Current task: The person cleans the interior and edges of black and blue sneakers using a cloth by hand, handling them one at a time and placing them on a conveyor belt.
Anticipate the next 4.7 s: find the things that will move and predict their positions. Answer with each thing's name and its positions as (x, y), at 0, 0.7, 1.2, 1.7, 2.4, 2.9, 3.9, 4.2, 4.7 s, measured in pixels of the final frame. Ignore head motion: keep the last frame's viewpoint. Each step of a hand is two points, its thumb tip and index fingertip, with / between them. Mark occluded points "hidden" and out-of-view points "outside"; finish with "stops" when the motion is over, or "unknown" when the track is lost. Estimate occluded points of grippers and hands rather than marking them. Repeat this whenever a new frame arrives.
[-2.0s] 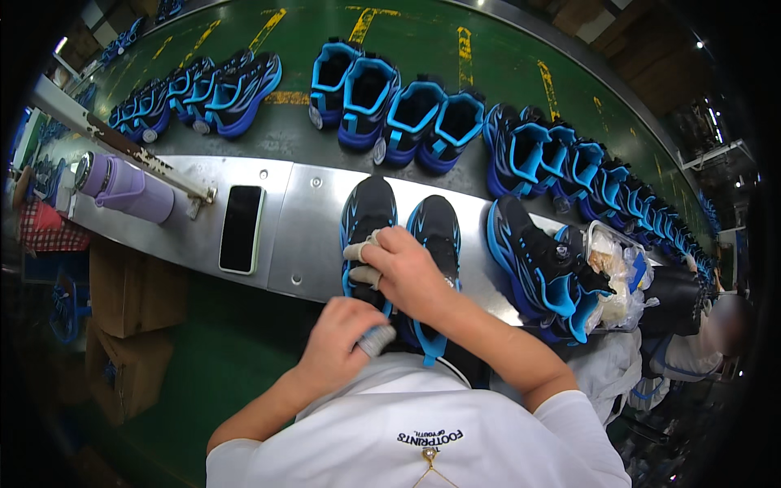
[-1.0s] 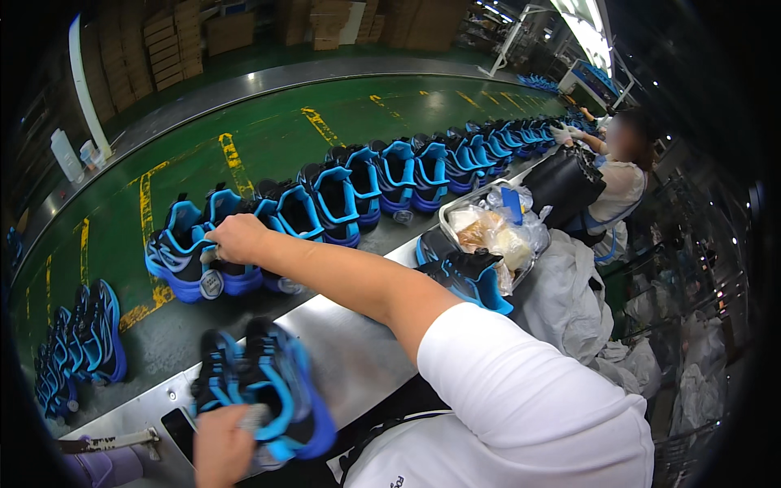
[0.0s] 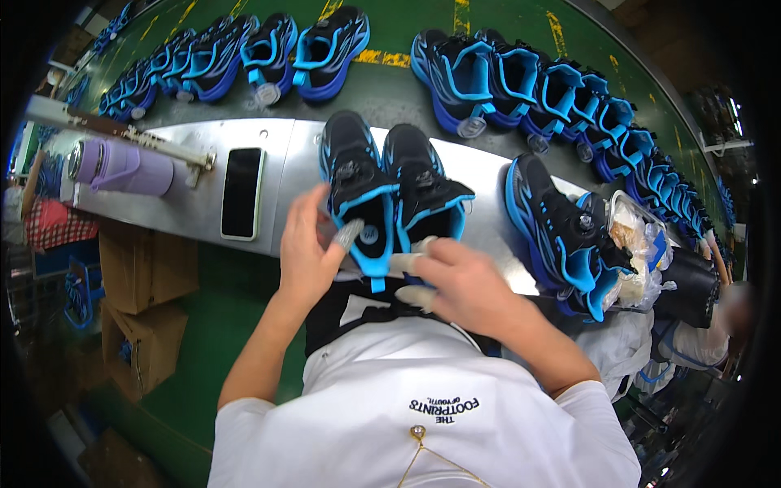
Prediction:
black and blue sneaker: (358, 189) (365, 215) (373, 221) (375, 232) stops
black and blue sneaker: (425, 195) (423, 226) (432, 234) (434, 243) (435, 252) (436, 250) (439, 240) stops
left hand: (354, 226)/(329, 181) (353, 226)/(381, 201) (372, 251)/(387, 242) (380, 240)/(391, 217) (375, 231)/(382, 202) (366, 242)/(382, 207) (436, 288)/(449, 278) (437, 282)/(451, 276) (437, 280)/(450, 273)
right hand: (410, 292)/(401, 261) (439, 243)/(418, 204) (433, 267)/(419, 240) (432, 269)/(424, 245) (435, 264)/(424, 235) (441, 265)/(431, 239) (447, 255)/(436, 218) (450, 253)/(438, 219) (443, 264)/(431, 224)

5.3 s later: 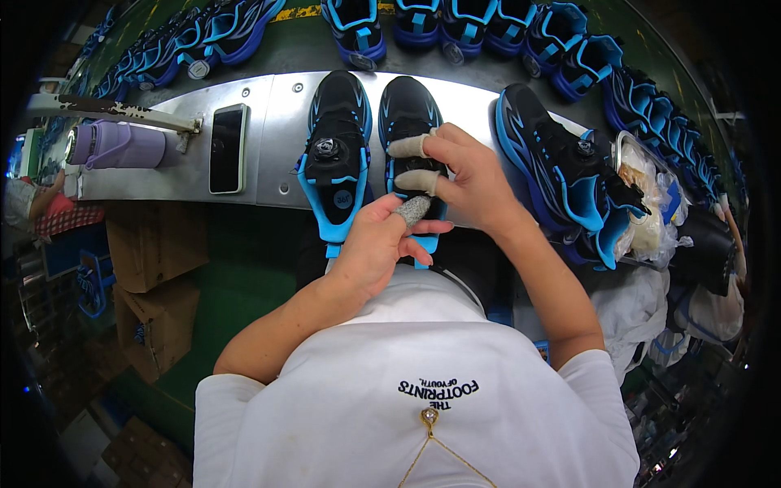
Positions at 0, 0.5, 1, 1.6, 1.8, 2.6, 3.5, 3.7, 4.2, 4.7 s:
black and blue sneaker: (336, 154) (336, 154) (336, 154) (334, 156) (337, 167) (358, 163) (357, 161) (358, 159) (358, 161) (358, 152)
black and blue sneaker: (411, 156) (409, 156) (409, 157) (375, 160) (379, 169) (405, 157) stops
left hand: (413, 207)/(429, 200) (412, 210)/(431, 205) (401, 216)/(411, 200) (351, 170)/(357, 135) (362, 176)/(364, 144) (351, 169)/(353, 131) (361, 176)/(365, 140) (358, 170)/(364, 138) (338, 207)/(353, 210) (416, 258)/(422, 229)
right hand: (413, 188)/(396, 145) (413, 182)/(396, 142) (414, 163)/(402, 123) (404, 113)/(388, 94) (378, 113)/(372, 86) (360, 103)/(343, 83) (363, 102)/(346, 85) (370, 100)/(353, 81) (365, 183)/(332, 162) (354, 176)/(341, 147)

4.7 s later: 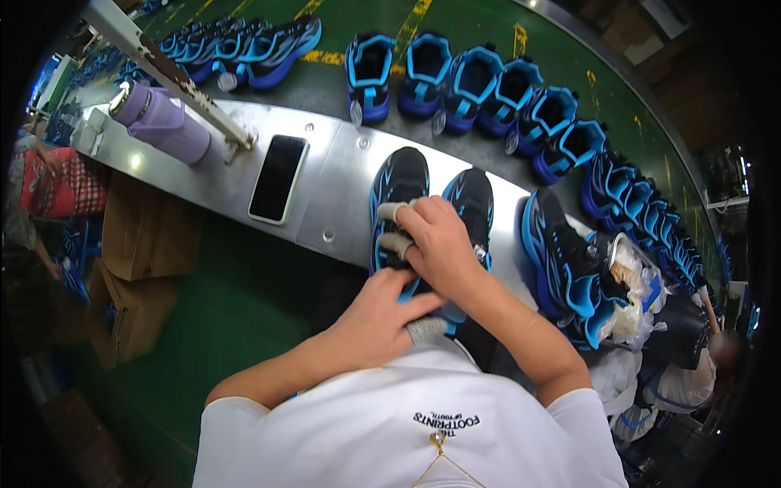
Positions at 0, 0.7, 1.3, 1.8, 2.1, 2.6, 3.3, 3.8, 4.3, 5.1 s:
black and blue sneaker: (398, 220) (338, 188) (313, 67) (293, 57) stops
black and blue sneaker: (466, 234) (402, 205) (366, 78) (346, 63) stops
black and blue sneaker: (369, 77) (369, 63) (436, 7) (405, 215) (402, 220) (403, 225) (405, 231) (406, 234) (404, 232) (413, 238)
black and blue sneaker: (425, 76) (420, 68) (497, 43) (465, 210) (457, 226) (461, 229) (462, 238) (465, 246) (464, 242) (476, 251)
left hand: (431, 322)/(440, 298) (385, 235)/(377, 244) (344, 58)/(336, 63) (386, 258)/(373, 210) (401, 228)/(395, 181) (385, 238)/(418, 223) (404, 264)/(435, 228) (422, 254)/(427, 231) (428, 253)/(438, 232) (437, 253)/(446, 233)
right hand: (390, 241)/(387, 212) (358, 88)/(377, 67) (472, 28)/(471, 32) (435, 298)/(431, 272) (478, 238)/(476, 197) (482, 251)/(473, 212) (447, 277)/(457, 231) (475, 265)/(472, 234) (484, 261)/(470, 239) (486, 268)/(480, 240)

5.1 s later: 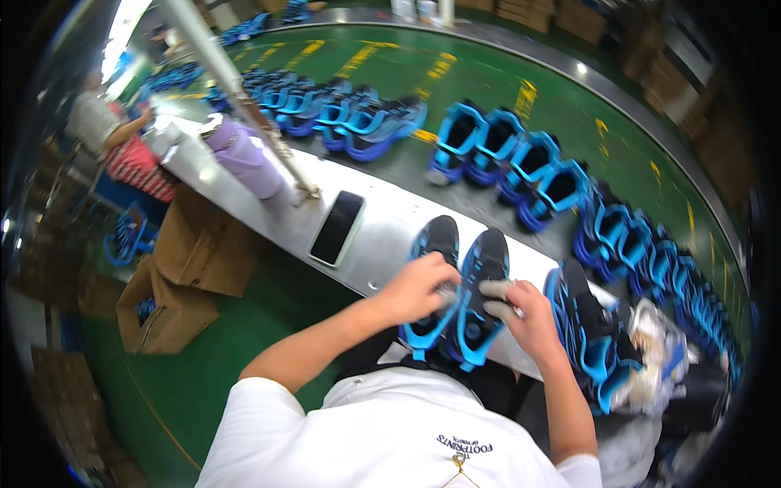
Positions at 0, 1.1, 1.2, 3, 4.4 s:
left hand: (451, 297)/(459, 281) (483, 324)/(491, 326) (484, 326)/(493, 328) (434, 297)/(448, 270) (443, 308)/(456, 279)
right hand: (489, 313)/(487, 288) (485, 311)/(482, 276) (487, 311)/(485, 278) (453, 236)/(453, 217) (477, 238)/(470, 225)

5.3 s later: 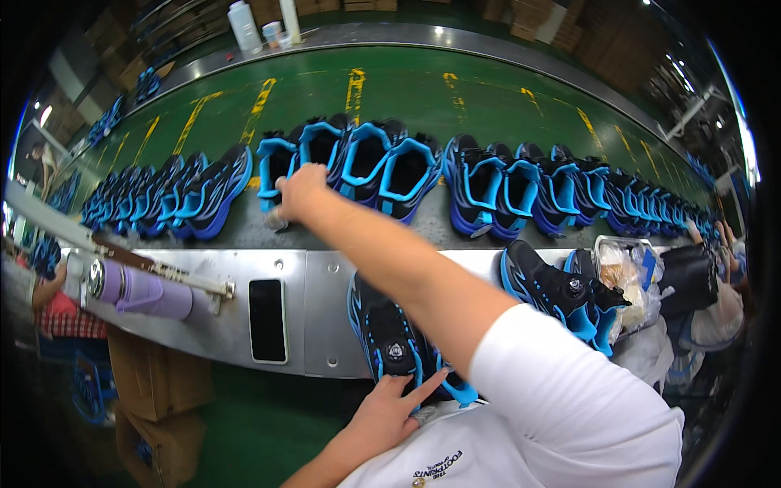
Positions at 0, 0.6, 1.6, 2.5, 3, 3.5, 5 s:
black and blue sneaker: (386, 332) (385, 307) (268, 209) stops
black and blue sneaker: (447, 348) (441, 312) (311, 197) stops
black and blue sneaker: (277, 171) (394, 161) (403, 331) (406, 358) (404, 335) (403, 342) (423, 358)
black and blue sneaker: (320, 156) (455, 153) (453, 311) (461, 331) (460, 327) (461, 325) (473, 338)
left hand: (417, 419)/(445, 375) (416, 376)/(414, 351) (388, 345)/(378, 312) (411, 386)/(433, 361) (418, 354)/(427, 325) (428, 355)/(433, 333) (424, 371)/(432, 347)
right hand: (273, 218)/(289, 185) (407, 196)/(417, 170) (457, 391)/(444, 373) (488, 350)/(468, 323) (465, 351)/(452, 329) (468, 369)/(462, 336) (495, 366)/(476, 348)

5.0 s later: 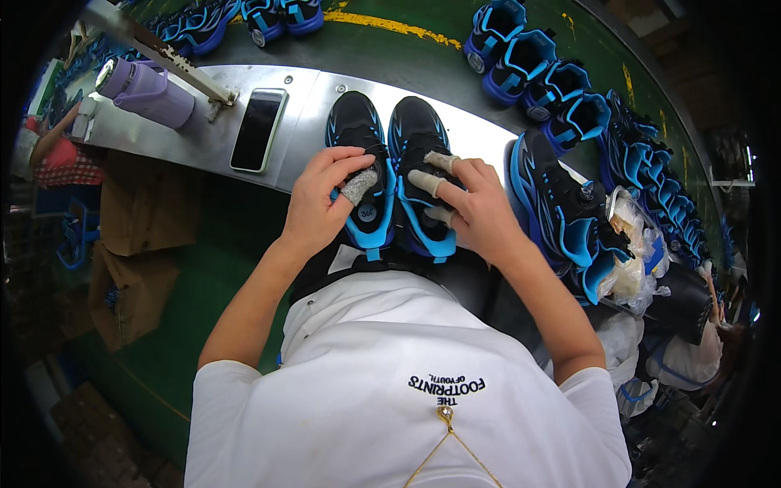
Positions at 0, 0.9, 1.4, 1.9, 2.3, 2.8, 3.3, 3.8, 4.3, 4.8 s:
black and blue sneaker: (360, 171) (367, 160) (370, 164) (372, 164) (378, 163) (383, 166) stops
black and blue sneaker: (422, 177) (428, 168) (433, 169) (440, 173) (445, 174) (452, 177) (460, 174) (460, 177) (464, 176) (467, 182)
left hand: (356, 184)/(371, 160) (369, 169)/(371, 152) (375, 182)/(380, 153) (376, 174)/(385, 141) (389, 183)/(387, 150) (387, 182)/(396, 150) (458, 218)/(469, 205) (460, 221)/(469, 207) (460, 227)/(472, 208) (465, 223)/(475, 217)
right hand: (435, 215)/(417, 180) (430, 194)/(410, 172) (440, 190)/(428, 169) (447, 196)/(442, 166) (448, 200)/(436, 166) (452, 199)/(444, 153) (458, 197)/(445, 155) (465, 196)/(453, 158) (463, 202)/(454, 169) (472, 150)/(467, 118)

